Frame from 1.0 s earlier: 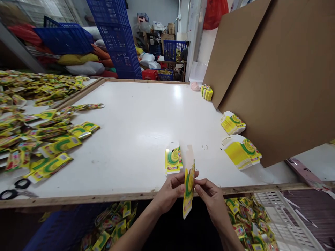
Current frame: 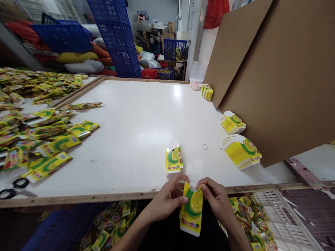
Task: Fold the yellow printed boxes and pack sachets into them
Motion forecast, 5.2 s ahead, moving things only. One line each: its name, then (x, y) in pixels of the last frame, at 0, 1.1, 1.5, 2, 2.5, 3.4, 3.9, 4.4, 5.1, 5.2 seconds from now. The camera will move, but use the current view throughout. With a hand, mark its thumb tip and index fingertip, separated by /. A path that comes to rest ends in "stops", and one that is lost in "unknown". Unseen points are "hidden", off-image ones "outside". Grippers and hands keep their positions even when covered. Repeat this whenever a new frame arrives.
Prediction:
yellow printed box: (192, 207) (192, 196) hidden hidden hidden hidden hidden hidden hidden hidden
yellow printed box: (174, 158) (174, 158) (175, 155) (179, 158) (190, 190) (191, 187) (194, 198) (192, 190) (197, 196) (219, 205)
left hand: (191, 201)/(190, 185) (193, 191)/(193, 175) (181, 178)/(183, 163) (176, 173)/(184, 171) (184, 183)/(194, 173) (189, 186)/(187, 167) (193, 196)/(194, 174) (191, 190)/(194, 172) (196, 193)/(197, 175) (188, 184)/(189, 165)
right hand: (200, 185)/(197, 191) (199, 182)/(195, 175) (220, 184)/(218, 183) (203, 174)/(198, 176) (195, 183)/(196, 181) (199, 183)/(200, 169) (206, 181)/(198, 177) (195, 185)/(197, 174) (207, 182)/(206, 182) (216, 186)/(218, 186)

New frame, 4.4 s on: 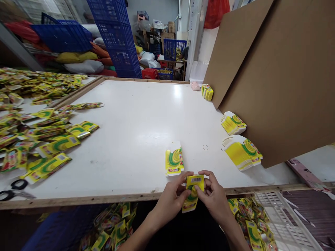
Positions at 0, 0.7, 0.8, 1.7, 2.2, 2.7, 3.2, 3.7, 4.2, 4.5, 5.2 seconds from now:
yellow printed box: (193, 192) (198, 198) (220, 208) hidden hidden hidden hidden hidden hidden hidden hidden
yellow printed box: (174, 159) (174, 159) (174, 159) (195, 181) (188, 189) (191, 189) (195, 201) (193, 195) (201, 205) (201, 204) (242, 216)
left hand: (191, 192)/(195, 173) (196, 195)/(197, 177) (188, 186)/(189, 166) (187, 190)/(190, 174) (184, 189)/(192, 176) (188, 187)/(182, 167) (194, 202)/(192, 173) (193, 195)/(195, 178) (200, 201)/(200, 185) (203, 200)/(201, 182) (209, 195)/(208, 176)
right hand: (196, 187)/(198, 175) (208, 184)/(207, 184) (217, 188)/(219, 188) (198, 182)/(196, 182) (194, 186)/(194, 185) (196, 186)/(199, 171) (204, 184)/(201, 174) (195, 188)/(197, 179) (205, 187)/(201, 186) (207, 192)/(203, 181) (237, 205)/(231, 199)

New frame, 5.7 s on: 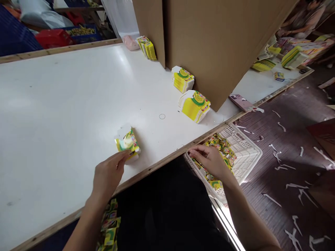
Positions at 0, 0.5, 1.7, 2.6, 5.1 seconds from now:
yellow printed box: (127, 141) (163, 174) (169, 189) (178, 183) hidden
left hand: (126, 157)/(132, 152) (151, 173)/(151, 155) (163, 187)/(159, 163) (183, 180)/(188, 165) unknown
right hand: (189, 151)/(185, 154) (170, 164)/(172, 158) (171, 169)/(168, 174) (186, 175)/(185, 158) unknown

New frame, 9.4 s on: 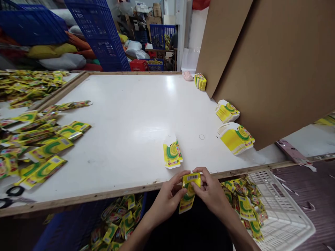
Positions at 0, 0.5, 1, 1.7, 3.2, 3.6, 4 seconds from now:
yellow printed box: (172, 152) (172, 152) (172, 151) (180, 176) (185, 192) (185, 188) (187, 193)
left hand: (190, 189)/(192, 174) (193, 190)/(195, 174) (174, 167)/(179, 165) (175, 175)/(183, 166) (183, 191)/(182, 170) (184, 187)/(184, 173) (186, 190)/(185, 174)
right hand: (192, 183)/(191, 174) (200, 179)/(197, 178) (194, 168)/(192, 173) (189, 175)/(190, 174) (196, 176)/(193, 167) (189, 184)/(187, 173) (192, 178)/(187, 169)

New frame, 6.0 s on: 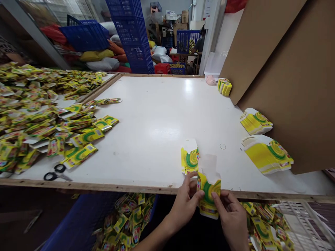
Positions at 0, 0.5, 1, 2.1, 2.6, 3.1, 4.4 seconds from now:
yellow printed box: (209, 192) (211, 216) (212, 206) (215, 207) hidden hidden hidden
yellow printed box: (190, 158) (190, 158) (190, 158) (190, 158) (192, 157) (216, 181) (216, 214)
left hand: (207, 193)/(204, 177) (210, 216)/(206, 185) (209, 206)/(211, 187) (215, 207)/(216, 186) (194, 174)/(197, 162) (209, 193)/(211, 177) (215, 209)/(213, 186)
right hand: (212, 195)/(213, 193) (218, 199)/(213, 200) (224, 199)/(213, 189) (220, 197)/(214, 179) (252, 202)/(248, 193) (223, 184)/(220, 181) (224, 196)/(219, 198)

